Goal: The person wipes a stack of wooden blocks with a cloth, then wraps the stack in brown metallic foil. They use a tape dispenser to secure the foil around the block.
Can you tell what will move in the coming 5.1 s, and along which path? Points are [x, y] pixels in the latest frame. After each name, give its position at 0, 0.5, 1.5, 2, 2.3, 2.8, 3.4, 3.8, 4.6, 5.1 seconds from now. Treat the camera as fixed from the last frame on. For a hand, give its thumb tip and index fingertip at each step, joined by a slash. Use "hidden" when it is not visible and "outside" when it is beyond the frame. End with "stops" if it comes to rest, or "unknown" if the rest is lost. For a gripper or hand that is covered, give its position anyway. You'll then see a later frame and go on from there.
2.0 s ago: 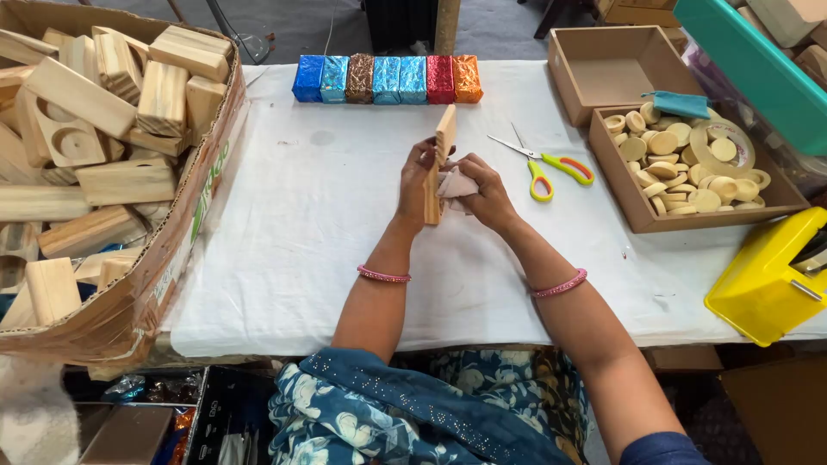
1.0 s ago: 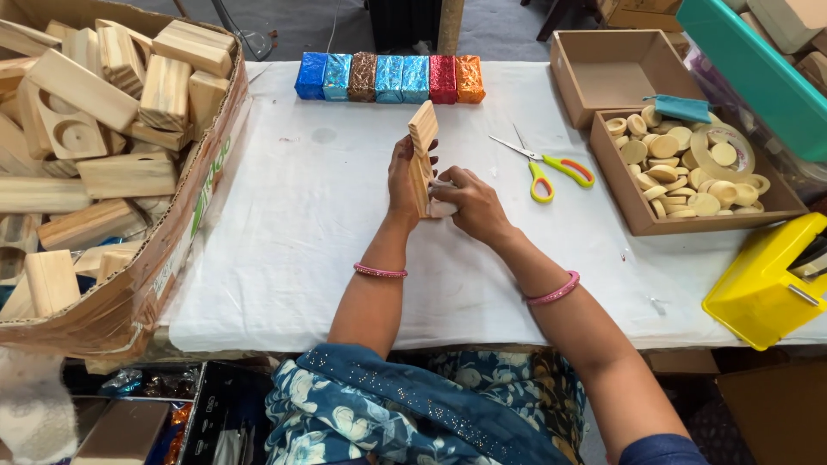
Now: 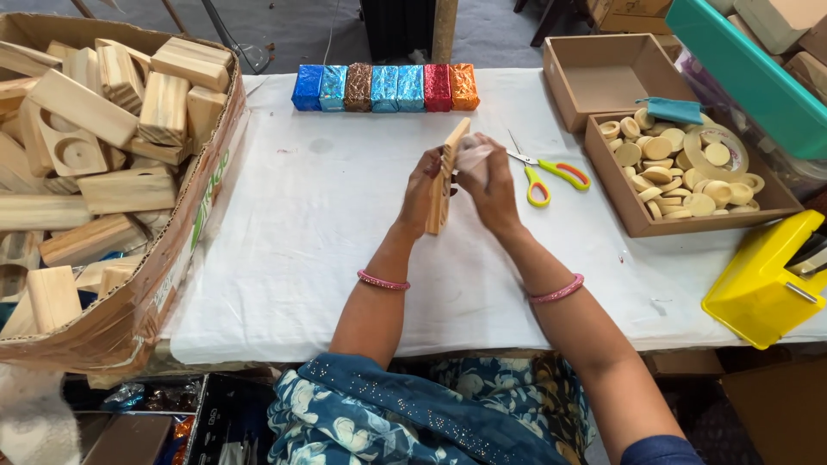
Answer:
wooden block with swivel lid: [443, 178] [449, 189] [446, 192] [445, 192] [446, 196] [442, 195] [437, 191] [441, 187] [435, 182] [421, 181]
pale pink cloth: [473, 160] [482, 155] [476, 166] [473, 171] [476, 170] [468, 176] [447, 207] [462, 184] [458, 185] [435, 194]
left hand: [436, 158]/[450, 149] [446, 166]/[462, 162] [462, 176]/[462, 166] [462, 175]/[461, 169] [466, 181]/[465, 170] [462, 176]/[456, 157] [440, 161]/[447, 152] [453, 169]/[448, 146] [453, 170]/[441, 150] [423, 154]/[426, 148]
right hand: [461, 174]/[481, 136] [473, 171]/[495, 127] [481, 168]/[484, 130] [473, 170]/[477, 136] [479, 167]/[481, 137] [463, 186]/[467, 155] [442, 213]/[452, 192] [457, 188]/[466, 162] [456, 193]/[458, 164] [444, 196]/[436, 176]

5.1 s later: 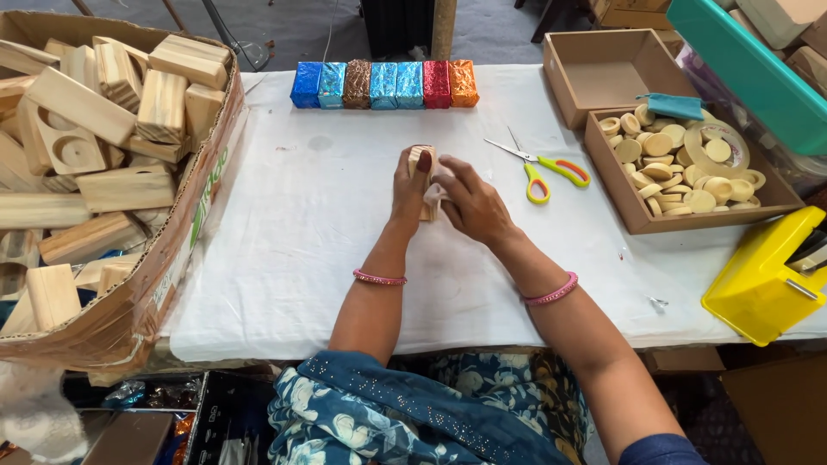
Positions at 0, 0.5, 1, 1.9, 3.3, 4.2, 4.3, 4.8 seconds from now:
wooden block with swivel lid: [423, 181] [428, 184] [437, 184] [432, 184] [434, 176] [436, 184] [433, 180] [436, 193]
pale pink cloth: [437, 194] [442, 195] [461, 181] [455, 161] [443, 180] [457, 172] [449, 174] [456, 171]
left hand: [425, 154]/[427, 148] [430, 154]/[434, 145] [451, 164]/[442, 143] [426, 153]/[438, 149] [417, 152]/[433, 149] [430, 154]/[444, 158] [420, 152]/[440, 155] [432, 155]/[449, 161]
right hand: [446, 196]/[438, 176] [451, 200]/[445, 186] [462, 189]/[466, 153] [454, 192]/[436, 176] [446, 204]/[433, 190] [461, 185]/[452, 164] [454, 201]/[437, 180] [459, 181]/[454, 159]

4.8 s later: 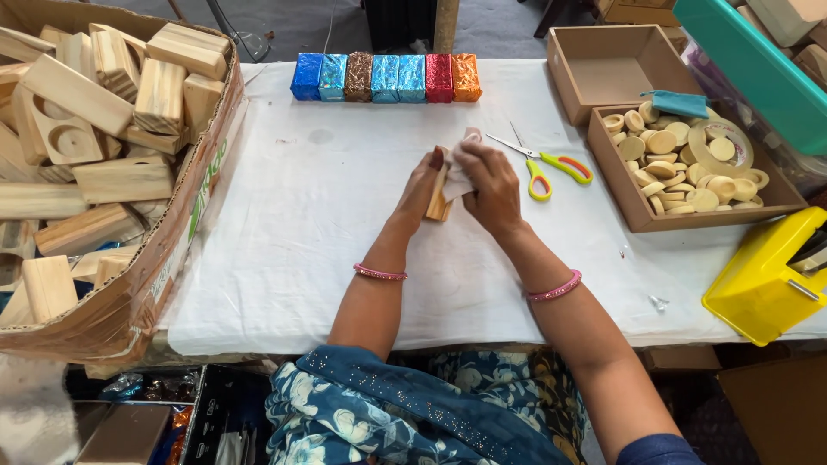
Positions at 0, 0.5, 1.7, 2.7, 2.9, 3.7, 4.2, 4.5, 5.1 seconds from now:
wooden block with swivel lid: [439, 187] [424, 166] [456, 181] [453, 168] [445, 168] [428, 168] [443, 181] [413, 168] [415, 169]
pale pink cloth: [461, 165] [439, 189] [477, 175] [486, 179] [479, 168] [460, 184] [465, 163] [439, 153] [437, 148]
left hand: [437, 149]/[453, 155] [406, 142]/[427, 143] [481, 201]/[466, 166] [472, 178]/[446, 153] [458, 164]/[444, 152] [421, 144]/[423, 142] [441, 149]/[451, 149] [394, 142]/[429, 136] [392, 140]/[427, 137]
right hand: [464, 176]/[459, 153] [445, 216]/[425, 199] [475, 171]/[470, 154] [484, 163]/[477, 156] [479, 163]/[477, 143] [463, 190]/[454, 165] [464, 182]/[463, 146] [439, 193]/[431, 176] [444, 195]/[437, 183]

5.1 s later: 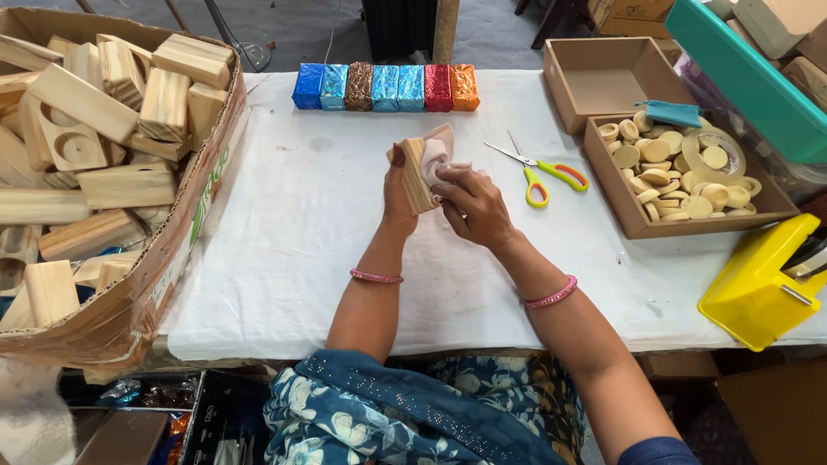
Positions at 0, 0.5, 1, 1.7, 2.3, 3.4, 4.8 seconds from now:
wooden block with swivel lid: [416, 176] [432, 185] [433, 186] [433, 189] [436, 194] [416, 172] [442, 181]
pale pink cloth: [438, 155] [452, 148] [454, 156] [450, 153] [459, 142] [433, 163] [457, 183]
left hand: [394, 147]/[428, 144] [415, 150]/[451, 152] [414, 152]/[440, 156] [420, 151]/[446, 153] [428, 156]/[451, 166] [402, 150]/[408, 130] [441, 164]/[443, 156]
right hand: [445, 201]/[438, 189] [451, 197]/[443, 186] [458, 189]/[453, 176] [456, 192]/[450, 159] [461, 182]/[453, 162] [435, 208]/[424, 196] [454, 186]/[455, 172]

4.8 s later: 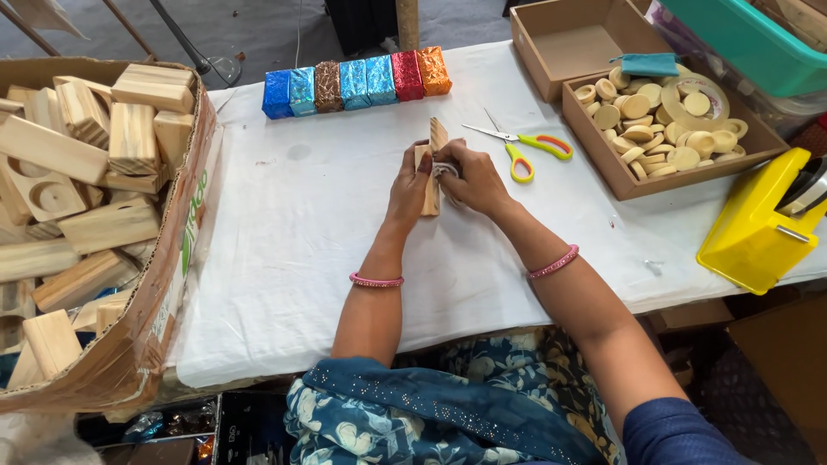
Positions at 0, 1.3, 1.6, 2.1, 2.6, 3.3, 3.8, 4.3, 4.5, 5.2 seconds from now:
wooden block with swivel lid: [430, 169] [408, 161] [413, 165] [414, 178] [387, 164] [420, 175] [427, 160] [427, 187] [427, 187] [402, 172]
pale pink cloth: [445, 169] [417, 172] [421, 193] [410, 149] [435, 182] [436, 124] [452, 115] [426, 152] [430, 154] [465, 134]
left hand: [425, 153]/[427, 144] [386, 146]/[400, 138] [393, 146]/[405, 139] [392, 147]/[400, 132] [350, 153]/[380, 139] [409, 151]/[418, 140] [438, 163]/[420, 129] [408, 181]/[419, 161] [408, 179]/[418, 160] [380, 151]/[388, 144]
right hand: [442, 173]/[440, 158] [425, 206]/[423, 201] [427, 209]/[427, 197] [422, 191]/[416, 170] [432, 197]/[431, 192] [442, 165]/[435, 133] [460, 154]/[451, 129] [447, 181]/[432, 168] [448, 186]/[440, 170] [461, 174]/[453, 161]

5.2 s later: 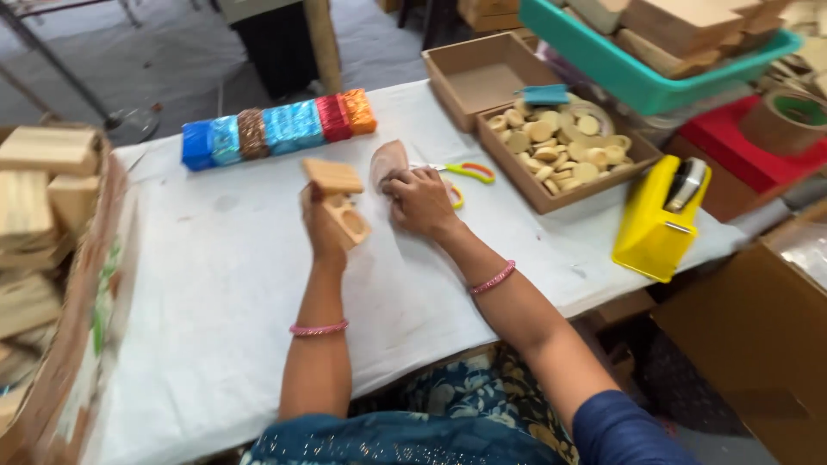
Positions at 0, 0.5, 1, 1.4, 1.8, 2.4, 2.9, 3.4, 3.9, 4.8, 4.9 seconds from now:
wooden block with swivel lid: [337, 204] [303, 213] [310, 213] [333, 201] [347, 200] [345, 198] [351, 199] [330, 196] [335, 195] [331, 204] [332, 205]
pale pink cloth: [390, 168] [388, 183] [388, 183] [388, 183] [388, 183] [388, 183] [388, 183] [388, 183] [388, 183] [368, 177] [340, 159]
small wooden disc: hidden hidden hidden [389, 149] [344, 195] [340, 197] [333, 196] [327, 195] [328, 194] hidden hidden
left hand: [312, 186]/[320, 178] [274, 201]/[282, 200] [282, 196]/[289, 198] [302, 186]/[325, 180] [324, 181]/[350, 179] [325, 176]/[340, 177] [345, 179]/[346, 175] [303, 180]/[322, 173] [302, 179]/[333, 171] [281, 182]/[314, 170] [283, 184]/[316, 172]
right hand: [395, 202]/[386, 190] [517, 127]/[516, 112] [509, 145]/[515, 130] [399, 151]/[405, 142] [354, 201]/[352, 185] [355, 206]/[344, 194] [359, 201]/[356, 192] [345, 225]/[332, 215] [346, 223]/[345, 216] [389, 185]/[382, 171] [376, 190]/[366, 175]

